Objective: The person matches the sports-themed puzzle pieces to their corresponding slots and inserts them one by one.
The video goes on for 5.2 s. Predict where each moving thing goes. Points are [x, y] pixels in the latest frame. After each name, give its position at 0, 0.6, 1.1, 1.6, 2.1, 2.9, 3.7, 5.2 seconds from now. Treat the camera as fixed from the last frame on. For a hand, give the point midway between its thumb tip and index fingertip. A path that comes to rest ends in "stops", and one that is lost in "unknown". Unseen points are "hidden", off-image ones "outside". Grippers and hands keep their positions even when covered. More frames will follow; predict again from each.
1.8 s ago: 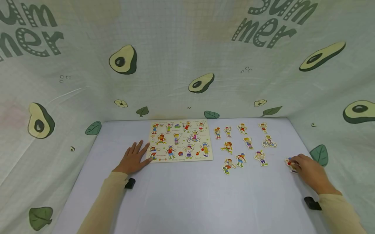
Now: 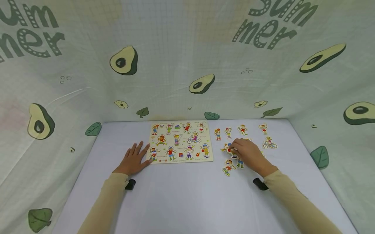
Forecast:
basketball player puzzle piece: [232, 151] [217, 149] [209, 150] [206, 151] stops
right hand: [233, 152] [219, 151] [210, 151] [206, 151] [206, 151] [214, 150] [258, 154] [265, 160]

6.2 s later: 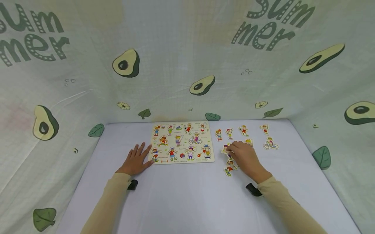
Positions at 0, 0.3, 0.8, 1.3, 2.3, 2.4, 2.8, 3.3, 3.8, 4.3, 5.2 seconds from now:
child in purple trousers puzzle piece: [229, 153] [215, 153] [201, 153] [192, 154] stops
right hand: [231, 155] [216, 155] [203, 153] [194, 153] [189, 153] [189, 153] [190, 154] [191, 154] [214, 153] [241, 158] [244, 163]

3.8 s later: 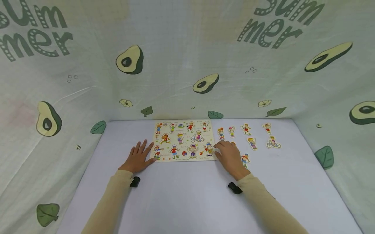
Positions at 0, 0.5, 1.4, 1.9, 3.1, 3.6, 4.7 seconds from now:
roller skater puzzle piece: [245, 160] [245, 161] [244, 162] [244, 159] [211, 153] [197, 150] [176, 152]
right hand: [216, 152] [243, 157] [246, 162] [246, 158] [211, 153] [196, 150] [174, 153]

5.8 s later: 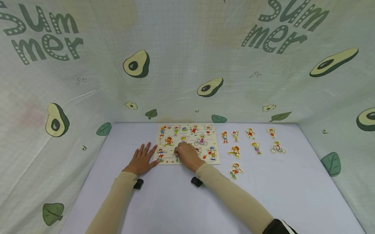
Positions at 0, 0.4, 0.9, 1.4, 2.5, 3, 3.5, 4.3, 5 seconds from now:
skateboarder puzzle piece: [236, 171] [236, 171] [236, 171] [236, 171] [236, 172] [235, 171] [235, 170] [222, 158] [192, 153]
right hand: [176, 156] [175, 156] [176, 159] [195, 159] [238, 172] [238, 172] [239, 168] [222, 155] [190, 150]

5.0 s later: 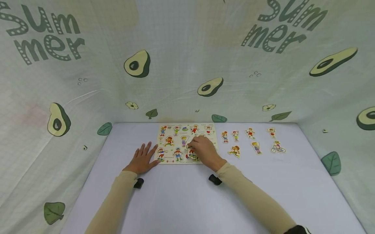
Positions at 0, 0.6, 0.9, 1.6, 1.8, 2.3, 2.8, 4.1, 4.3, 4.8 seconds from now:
skateboarder puzzle piece: [192, 152] [173, 153] [166, 154] [162, 155] stops
right hand: [190, 150] [170, 151] [164, 152] [159, 152] [158, 151] [161, 152] [161, 152] [224, 151] [236, 151] [268, 149]

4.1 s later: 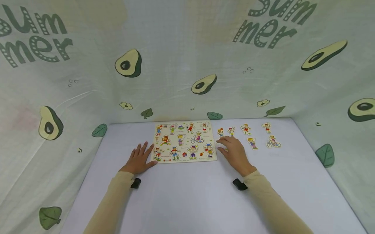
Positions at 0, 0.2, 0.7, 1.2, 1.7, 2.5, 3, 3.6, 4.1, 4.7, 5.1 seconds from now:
cyclist puzzle piece: [274, 142] [274, 142] [274, 142] [274, 142] [273, 142] [274, 142] [273, 142] [258, 140] [237, 136] [209, 137] [201, 137]
right hand: [219, 147] [232, 147] [263, 144] [275, 143] [275, 145] [276, 143] [275, 143] [261, 140] [238, 137] [210, 137] [201, 137]

